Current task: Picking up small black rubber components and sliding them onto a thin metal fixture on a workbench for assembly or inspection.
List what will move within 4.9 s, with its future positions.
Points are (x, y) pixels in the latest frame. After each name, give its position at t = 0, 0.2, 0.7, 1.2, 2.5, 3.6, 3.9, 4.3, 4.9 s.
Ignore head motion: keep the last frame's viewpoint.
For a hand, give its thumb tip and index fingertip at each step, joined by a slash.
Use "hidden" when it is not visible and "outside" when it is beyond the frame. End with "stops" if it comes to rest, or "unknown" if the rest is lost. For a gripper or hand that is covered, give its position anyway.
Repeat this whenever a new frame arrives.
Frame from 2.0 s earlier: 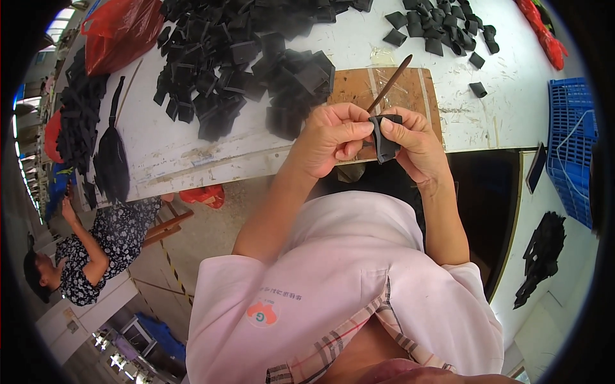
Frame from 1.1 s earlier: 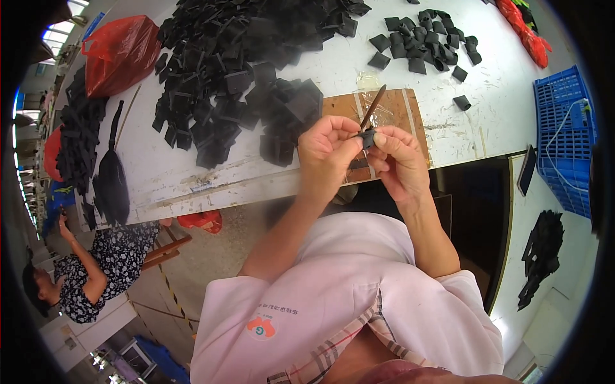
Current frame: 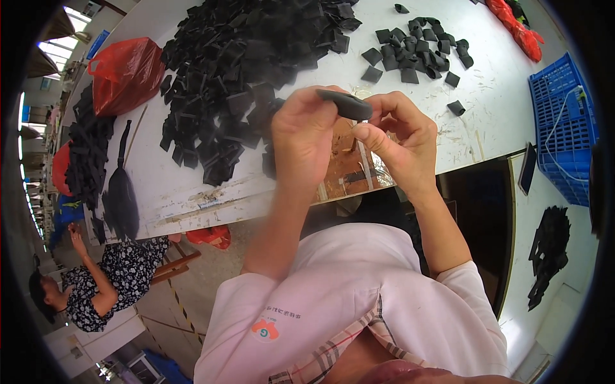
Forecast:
small black fabric sleeve: (346, 105) (344, 106) (352, 115) (353, 117) hidden hidden hidden hidden hidden
small black fabric sleeve: hidden hidden hidden hidden hidden (341, 173) (330, 158) (327, 165) (322, 174)
left hand: (335, 105)/(339, 97) (324, 111)/(328, 99) (340, 121)/(341, 106) (341, 113)/(342, 103) (301, 125)/(296, 128) (336, 192)/(341, 182) (333, 176)/(334, 172) (319, 171)/(321, 166) (306, 172)/(315, 146)
right hand: (355, 130)/(364, 111) (363, 119)/(369, 111) (366, 123)/(372, 118) (365, 118)/(370, 110) (345, 163)/(342, 171) (337, 155)/(340, 145) (351, 147)/(345, 149) (335, 177)/(336, 175) (341, 176)/(344, 171)

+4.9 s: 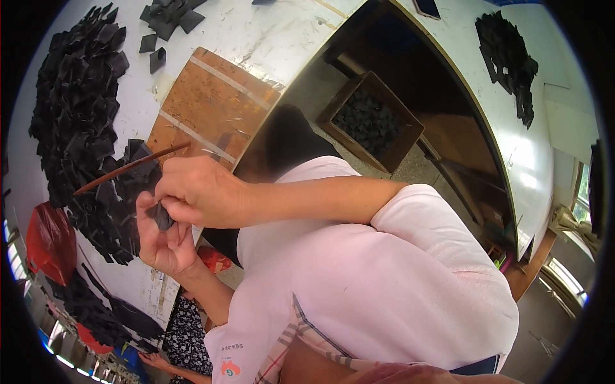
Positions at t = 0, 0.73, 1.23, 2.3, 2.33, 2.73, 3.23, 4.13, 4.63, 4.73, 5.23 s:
small black fabric sleeve: (163, 215) (165, 252) (93, 207) (130, 177) (129, 175) (124, 175) (131, 169) (113, 172) (112, 165) (118, 162) (99, 4)
left hand: (154, 225)/(144, 193) (154, 237)/(144, 218) (81, 195)/(84, 182) (117, 180)/(113, 166) (119, 177)/(116, 163) (112, 175)/(113, 154) (121, 174)/(116, 159) (106, 191)/(97, 179) (110, 173)/(104, 161) (119, 170)/(113, 158) (126, 158)/(124, 156)
right hand: (173, 203)/(172, 197) (149, 232)/(171, 235) (85, 191)/(109, 185) (107, 166)/(134, 169) (108, 164)/(136, 167) (102, 161)/(130, 164) (110, 153)/(135, 158) (129, 161)/(122, 155) (126, 160)/(120, 152) (128, 161)/(122, 155) (107, 20)/(118, 52)

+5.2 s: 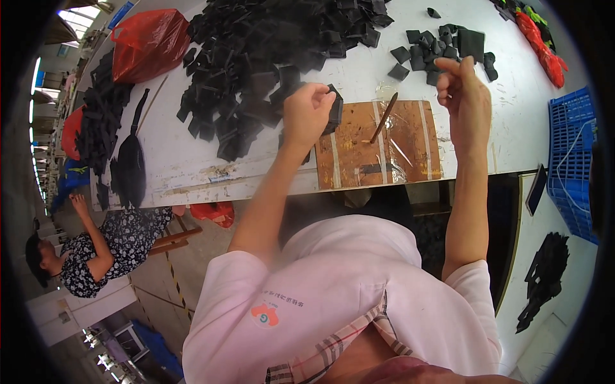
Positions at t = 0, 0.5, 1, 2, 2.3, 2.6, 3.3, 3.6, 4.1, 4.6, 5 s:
small black fabric sleeve: hidden hidden hidden (379, 143) (381, 137) (388, 103) (386, 107) (375, 101) (378, 103) (393, 105) (427, 77)
left hand: (336, 96)/(331, 92) (332, 106)/(326, 105) (341, 106)/(331, 104) (369, 150)/(376, 133) (367, 130)/(369, 116) (367, 91)/(378, 90) (374, 98)/(382, 90) (351, 97)/(359, 89) (377, 109)/(378, 90) (385, 112)/(387, 111) (372, 99)/(382, 91)
right hand: (467, 59)/(439, 67) (374, 155)/(372, 165) (366, 158)/(365, 166) (388, 141)/(385, 140) (395, 127)/(389, 143) (399, 86)/(396, 109) (379, 124)/(397, 102) (391, 113)/(397, 107) (389, 117)/(394, 109) (390, 112)/(398, 112) (438, 88)/(425, 100)

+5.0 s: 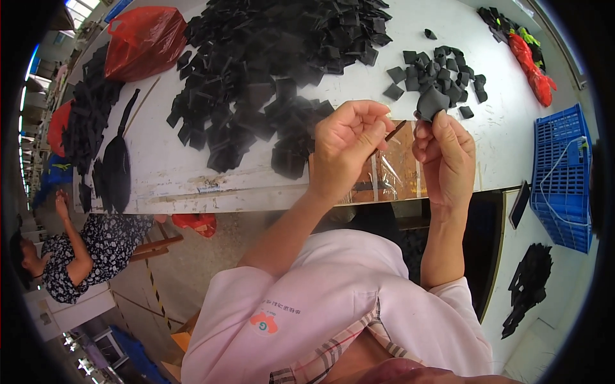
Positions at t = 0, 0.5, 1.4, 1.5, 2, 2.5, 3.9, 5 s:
small black fabric sleeve: (431, 103) (427, 113) (428, 136) (424, 140) (417, 183) (425, 194) hidden hidden
left hand: (377, 121)/(387, 113) (410, 122)/(414, 116) (416, 147)/(419, 136) (415, 149)/(417, 138) (411, 174)/(417, 168) (378, 159)/(385, 153) (368, 148)/(369, 143) (370, 126)/(377, 120)
right hand: (441, 114)/(427, 125) (445, 120)/(428, 116) (447, 132)/(439, 135) (447, 140)/(438, 139) (434, 162)/(421, 153) (442, 176)/(436, 182) (385, 159)/(388, 148) (398, 125)/(390, 137)

